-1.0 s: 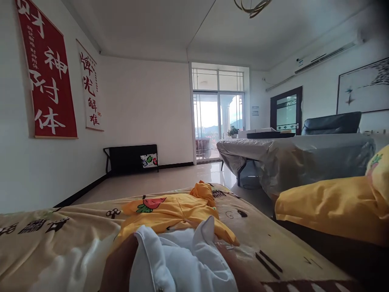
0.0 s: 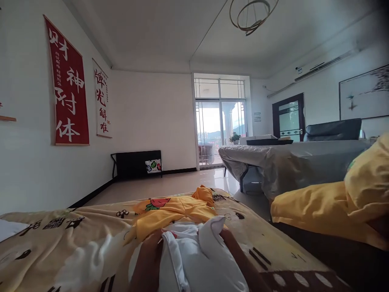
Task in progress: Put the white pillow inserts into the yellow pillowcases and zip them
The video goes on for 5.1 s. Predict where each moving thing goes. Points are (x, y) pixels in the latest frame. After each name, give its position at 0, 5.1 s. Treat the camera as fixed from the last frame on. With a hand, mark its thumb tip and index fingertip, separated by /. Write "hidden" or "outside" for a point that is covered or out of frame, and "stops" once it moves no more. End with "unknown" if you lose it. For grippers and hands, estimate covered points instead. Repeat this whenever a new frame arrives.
white pillow insert: (193, 255) (176, 283)
left hand: (167, 229)/(174, 239) (162, 235)/(159, 247)

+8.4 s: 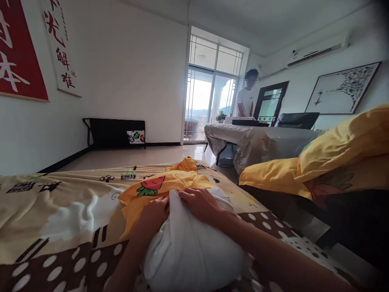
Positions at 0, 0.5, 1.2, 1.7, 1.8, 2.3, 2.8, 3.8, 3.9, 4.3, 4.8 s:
yellow pillowcase with carrot print: (159, 188) (155, 188) (161, 183) (167, 180) (169, 181) (170, 183) (165, 181) (170, 184) (171, 181) (178, 184) (179, 186)
white pillow insert: (193, 243) (190, 238) (193, 239) (207, 229) (211, 229) (215, 227) (218, 219) (236, 213) (238, 213) (237, 225) (240, 228)
left hand: (170, 206)/(171, 206) (165, 202)/(167, 203) (163, 194)/(163, 200) (163, 202)/(167, 195) (174, 204)/(177, 201) (184, 208)/(182, 202) (173, 201)/(171, 200) (183, 215)/(190, 203) (181, 212)/(188, 201) (176, 212)/(179, 211) (177, 214)/(183, 213)
right hand: (186, 199)/(179, 199) (176, 194)/(177, 198) (174, 201)/(172, 203) (203, 187)/(202, 189) (205, 187)/(205, 188) (208, 187)/(207, 188) (198, 225)/(196, 189) unknown

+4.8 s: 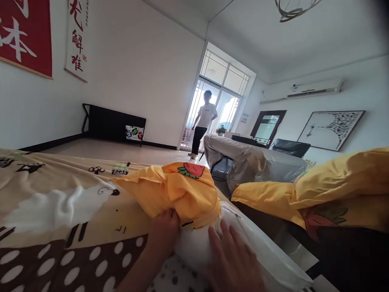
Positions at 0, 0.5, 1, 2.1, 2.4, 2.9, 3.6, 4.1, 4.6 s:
yellow pillowcase with carrot print: (176, 191) (158, 185) (156, 180) (157, 191) (161, 186) (158, 185) (155, 191) (145, 185) (151, 185)
white pillow insert: (237, 247) (226, 204) (218, 207) (219, 224) (219, 230) (201, 241) (161, 265) (151, 261) (146, 253)
left hand: (169, 222)/(176, 220) (168, 214)/(173, 210) (157, 204)/(160, 198) (173, 211)/(173, 215) (170, 205)/(167, 207) (160, 207)/(157, 208) (154, 226)/(169, 212) (140, 205)/(153, 193) (119, 184)/(114, 194)
right hand: (208, 251)/(212, 226) (178, 205)/(176, 196) (167, 209)/(165, 202) unknown

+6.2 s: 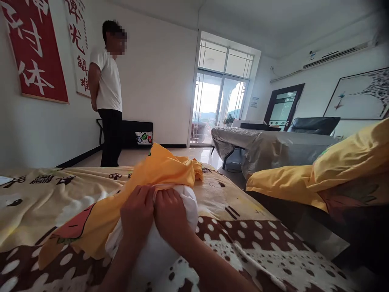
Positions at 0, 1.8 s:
yellow pillowcase with carrot print: (149, 178) (199, 171)
white pillow insert: (158, 231) (189, 224)
left hand: (152, 187)/(153, 191) (142, 187)/(142, 191)
right hand: (158, 200)/(156, 199) (144, 196)/(139, 188)

